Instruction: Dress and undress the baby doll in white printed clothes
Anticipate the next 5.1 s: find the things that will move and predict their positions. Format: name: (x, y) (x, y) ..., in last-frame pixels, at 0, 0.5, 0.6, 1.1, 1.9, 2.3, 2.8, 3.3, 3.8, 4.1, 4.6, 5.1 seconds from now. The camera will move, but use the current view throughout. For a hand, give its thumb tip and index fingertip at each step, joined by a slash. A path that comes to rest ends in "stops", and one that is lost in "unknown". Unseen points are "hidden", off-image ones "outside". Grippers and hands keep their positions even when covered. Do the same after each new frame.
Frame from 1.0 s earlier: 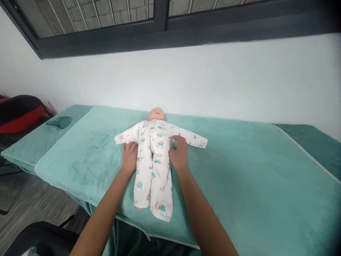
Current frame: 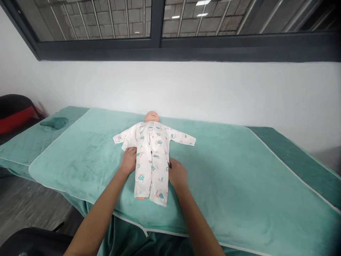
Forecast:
left hand: (139, 155)/(142, 155) (123, 150)/(126, 147) (124, 148)/(125, 144) (127, 146)/(127, 144) (146, 150)/(152, 147) (135, 156)/(137, 151) (135, 157)/(137, 156) (136, 158)/(138, 157) (124, 142)/(120, 135) (114, 137)/(116, 132) (121, 130)/(123, 125) (151, 121)/(154, 122)
right hand: (169, 164)/(169, 169) (170, 168)/(171, 174) (171, 160)/(173, 166) (155, 126)/(156, 130) (142, 133)/(143, 129) (149, 124)/(148, 127) (155, 125)/(154, 124) (156, 126)/(155, 125) (156, 128)/(155, 126) (156, 128)/(154, 126) (160, 121)/(161, 122) (153, 124)/(156, 126)

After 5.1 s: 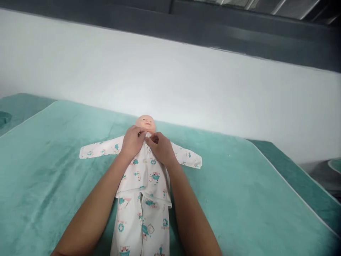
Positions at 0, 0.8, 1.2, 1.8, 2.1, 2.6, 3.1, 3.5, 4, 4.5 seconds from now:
left hand: (143, 132)/(147, 133) (147, 132)/(149, 134) (146, 131)/(147, 132) (146, 132)/(148, 129) (146, 132)/(147, 129) (147, 132)/(146, 126) (146, 135)/(145, 126) (145, 134)/(145, 128) (141, 136)/(146, 135) (140, 144)/(140, 149)
right hand: (147, 138)/(150, 140) (152, 131)/(152, 134) (149, 131)/(148, 134) (148, 133)/(148, 133) (147, 134)/(147, 134) (148, 138)/(145, 138) (144, 140)/(146, 135) (144, 139)/(147, 131) (149, 138)/(147, 141) (143, 157)/(147, 152)

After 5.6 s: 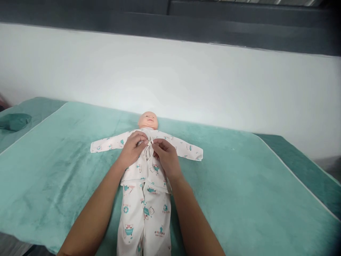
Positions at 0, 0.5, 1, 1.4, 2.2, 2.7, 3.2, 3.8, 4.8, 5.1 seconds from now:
left hand: (148, 140)/(148, 145) (148, 141)/(148, 146) (148, 145)/(148, 147) (145, 146)/(145, 151) (147, 158)/(146, 161) (147, 159)/(144, 162) (148, 160)/(147, 158) stops
right hand: (152, 144)/(152, 143) (150, 146)/(149, 143) (146, 151)/(149, 142) (146, 159)/(153, 162) (155, 159)/(155, 162) (152, 156)/(155, 162) (148, 155)/(154, 163) (149, 156)/(155, 164) (146, 164)/(151, 163) (145, 166)/(150, 163)

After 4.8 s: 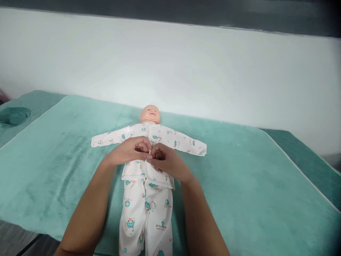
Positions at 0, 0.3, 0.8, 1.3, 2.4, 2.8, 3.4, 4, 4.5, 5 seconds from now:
left hand: (152, 156)/(150, 151) (150, 156)/(149, 154) (147, 167)/(151, 166) (127, 173)/(128, 174) (119, 183)/(121, 181) (101, 143)/(98, 132) (90, 136)/(89, 126) (89, 139)/(89, 129) (89, 135)/(91, 129) (90, 138)/(95, 133)
right hand: (148, 158)/(152, 157) (146, 161)/(152, 157) (161, 145)/(162, 151) (152, 179)/(148, 161) (180, 182)/(181, 189) (198, 145)/(201, 146) (213, 140)/(214, 144) (205, 150)/(200, 141) (177, 184)/(173, 176) outside

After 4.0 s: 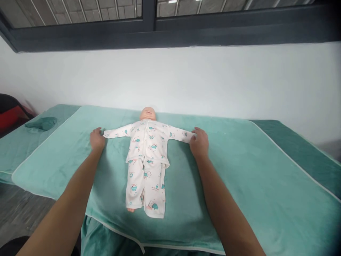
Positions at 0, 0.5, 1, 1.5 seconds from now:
right hand: (193, 138)/(189, 132) (168, 160)/(165, 156) (141, 210)/(138, 200) (129, 210)/(125, 214)

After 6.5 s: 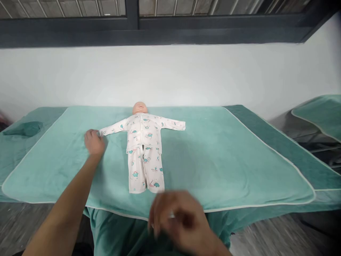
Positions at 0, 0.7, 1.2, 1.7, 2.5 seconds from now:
left hand: (100, 138)/(100, 132) (119, 142)/(124, 139) (129, 131)/(129, 130) (117, 132)/(121, 131) (109, 130)/(107, 127)
right hand: (159, 187)/(155, 194) (159, 131)/(158, 134) unknown

